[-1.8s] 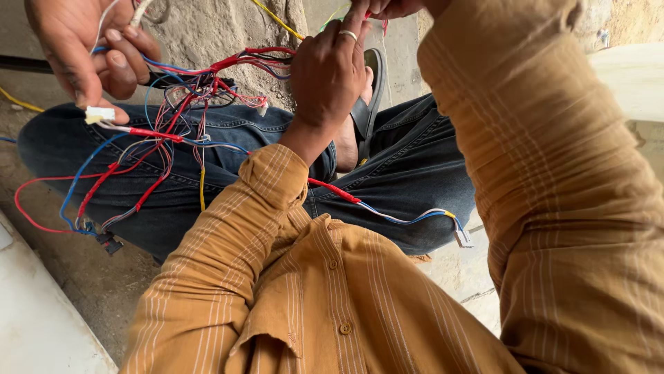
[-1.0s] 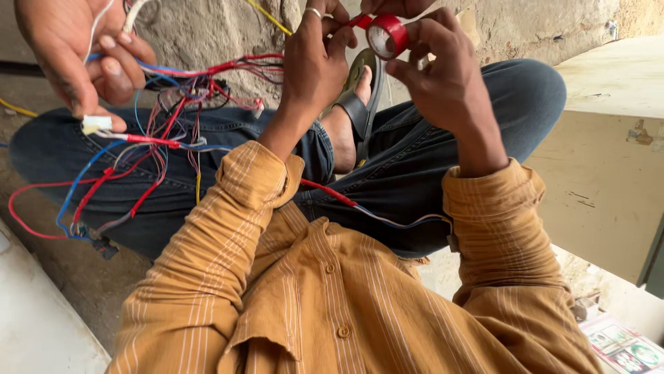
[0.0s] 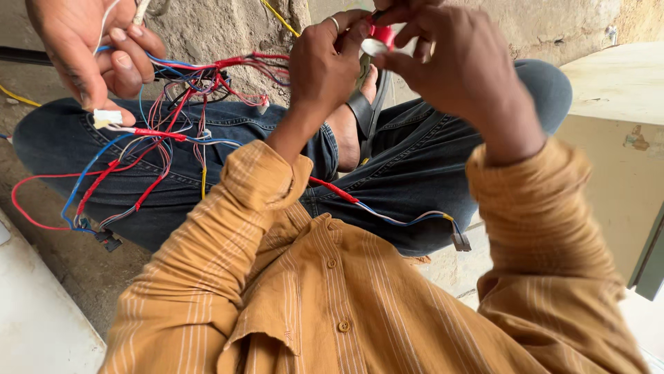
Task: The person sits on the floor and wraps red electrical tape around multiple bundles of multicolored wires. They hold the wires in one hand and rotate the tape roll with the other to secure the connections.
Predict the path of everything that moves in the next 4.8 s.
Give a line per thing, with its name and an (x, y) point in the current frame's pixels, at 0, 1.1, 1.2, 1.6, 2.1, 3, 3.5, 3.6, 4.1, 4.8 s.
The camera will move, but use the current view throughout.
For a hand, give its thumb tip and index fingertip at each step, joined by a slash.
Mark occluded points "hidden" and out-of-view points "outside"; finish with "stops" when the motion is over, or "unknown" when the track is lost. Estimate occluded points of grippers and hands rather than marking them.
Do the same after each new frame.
red electrical tape roll: (379, 37) hidden hidden (391, 29) (404, 33) (384, 13) (380, 25) (390, 43) (394, 42) (386, 8)
multicolored wire harness: (216, 100) (221, 102) (224, 99) (225, 97) (221, 97) (220, 87) (223, 96) (224, 95) (221, 87) (225, 87)
left hand: (366, 24)/(369, 17) (376, 33)/(370, 15) (372, 28)/(369, 11) (377, 16)/(382, 16) (366, 22)/(364, 15) (375, 37)/(371, 23) (383, 35)/(380, 21) (380, 34)/(380, 25) (371, 30)/(376, 26) (381, 34)/(370, 33)

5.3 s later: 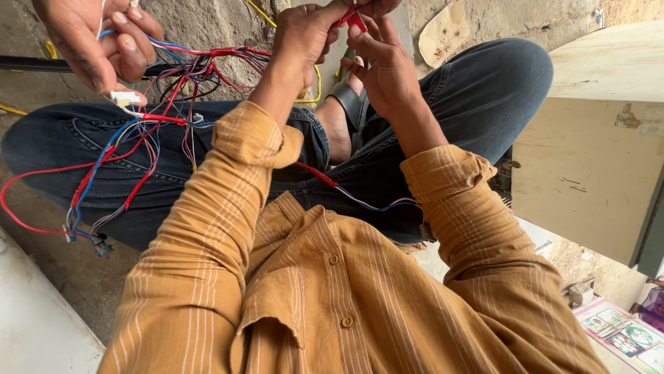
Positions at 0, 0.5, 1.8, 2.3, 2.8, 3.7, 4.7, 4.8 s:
red electrical tape roll: (355, 22) (360, 38) (460, 47) (413, 72) (338, 86) (340, 100) (300, 108) (299, 110)
multicolored wire harness: (207, 89) (214, 86) (182, 131) (172, 98) (192, 109) (170, 101) (175, 106) (175, 107)
left hand: (348, 1)/(330, 31) (344, 10)/(341, 20) (322, 38)/(327, 41) (286, 20)/(299, 34) (288, 132)/(292, 141) (274, 50)/(297, 56) (282, 107)/(281, 91) (280, 107)/(278, 96)
right hand: (362, 38)/(363, 10) (357, 12)/(347, 24) (466, 16)/(459, 7) (431, 11)/(397, 52) (325, 51)/(306, 67) (332, 60)/(331, 93) (303, 117)/(295, 110) (305, 119)/(297, 114)

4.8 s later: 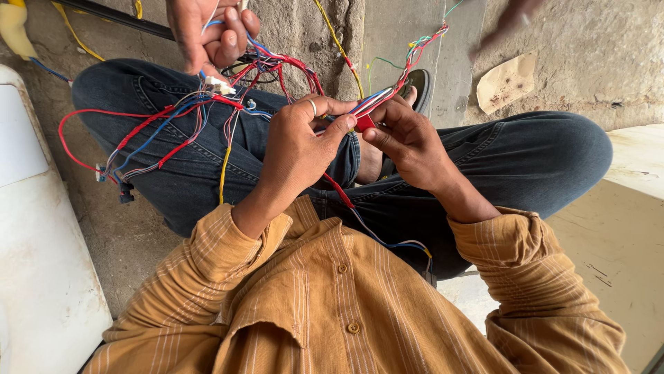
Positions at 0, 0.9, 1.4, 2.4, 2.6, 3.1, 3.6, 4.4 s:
red electrical tape roll: (365, 123) (378, 100) (372, 129) (368, 144) (363, 141) (398, 106) (363, 141) (368, 112)
multicolored wire harness: (254, 91) (271, 69) (281, 75) (283, 78) (286, 77) (287, 75) (282, 77) (282, 78)
left hand: (351, 118)/(352, 106) (362, 132)/(360, 123) (353, 114)/(359, 103) (358, 130)/(364, 116) (352, 122)/(355, 113) (360, 127)/(363, 116) (357, 119)/(356, 114) (363, 134)/(369, 116)
right hand: (369, 133)/(362, 127) (388, 89)/(382, 97) (385, 126)/(377, 101) (391, 120)/(406, 74) (378, 138)/(374, 114) (397, 99)/(409, 87) (380, 135)/(387, 98) (393, 108)/(402, 80)

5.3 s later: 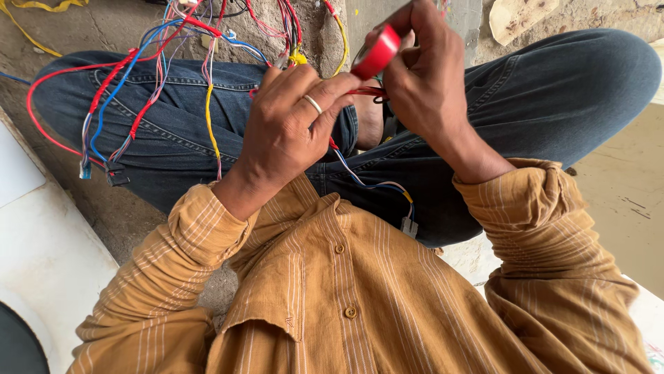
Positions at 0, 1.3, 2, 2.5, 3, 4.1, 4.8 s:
red electrical tape roll: (376, 53) (343, 99) (383, 62) (347, 112) (379, 68) (374, 102) (361, 102)
multicolored wire harness: (244, 46) (247, 49) (252, 47) (257, 47) (253, 44) (256, 47) (262, 43)
left hand: (350, 96)/(354, 75) (334, 91)/(336, 72) (340, 105)/(345, 91) (328, 94)/(331, 86) (345, 94)/(338, 89) (347, 91)/(345, 89) (341, 85)/(336, 77)
right hand: (375, 33)/(384, 27) (376, 91)/(377, 51) (379, 60)/(393, 43) (369, 113)/(351, 95) (380, 61)/(387, 41) (366, 93)/(380, 68) (379, 101)/(372, 79)

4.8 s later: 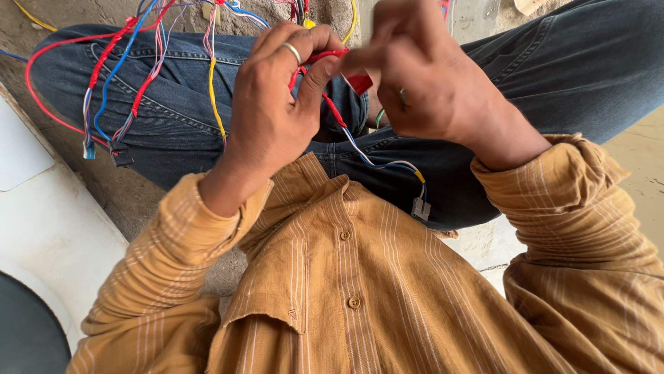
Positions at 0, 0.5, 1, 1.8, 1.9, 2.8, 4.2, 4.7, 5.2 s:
red electrical tape roll: (358, 80) (390, 32) (344, 77) (347, 64) (346, 76) (362, 32) (362, 81) (350, 103) (388, 30)
multicolored wire harness: (247, 17) (250, 16) (246, 17) (228, 37) (231, 31) (278, 12) (273, 14) stops
left hand: (337, 61)/(331, 52) (356, 81)/(331, 65) (329, 48)/(331, 40) (338, 52)/(337, 30) (327, 52)/(328, 38) (352, 61)/(351, 33) (340, 49)/(351, 35) (338, 59)/(350, 57) (367, 72)/(374, 49)
right hand: (379, 78)/(369, 53) (393, 21)/(402, 28) (372, 72)/(357, 51) (382, 54)/(376, 40) (380, 72)/(359, 54) (412, 50)/(401, 27) (399, 87)/(367, 66) (387, 91)/(363, 71) (399, 42)/(385, 25)

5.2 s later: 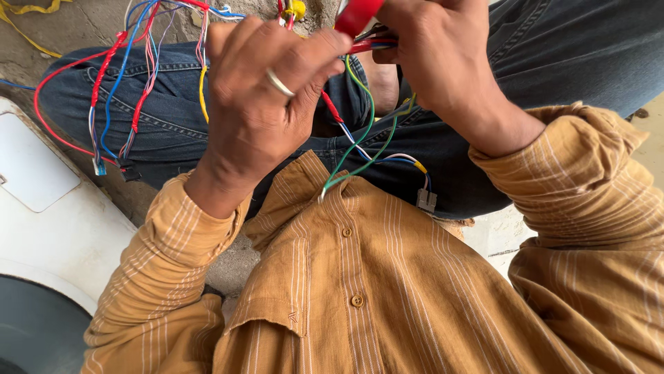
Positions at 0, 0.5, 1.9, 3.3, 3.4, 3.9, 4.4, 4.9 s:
red electrical tape roll: (359, 14) (321, 46) (374, 21) (346, 46) (343, 64) outside (339, 71) (395, 5)
multicolored wire harness: (228, 18) (188, 31) (215, 24) (213, 14) (212, 16) (212, 14) (210, 23) (211, 21)
left hand: (332, 64)/(332, 39) (292, 46)/(312, 14) (357, 71)/(332, 45) (332, 36)/(334, 8) (331, 35)/(330, 15) (358, 63)/(343, 41) (324, 27)/(320, 16) (322, 29)/(312, 28)
right hand: (373, 26)/(353, 8) (373, 50)/(361, 19) outside/(381, 24) (387, 27)/(373, 4) (371, 45)/(359, 27) outside (372, 50)/(343, 42) outside

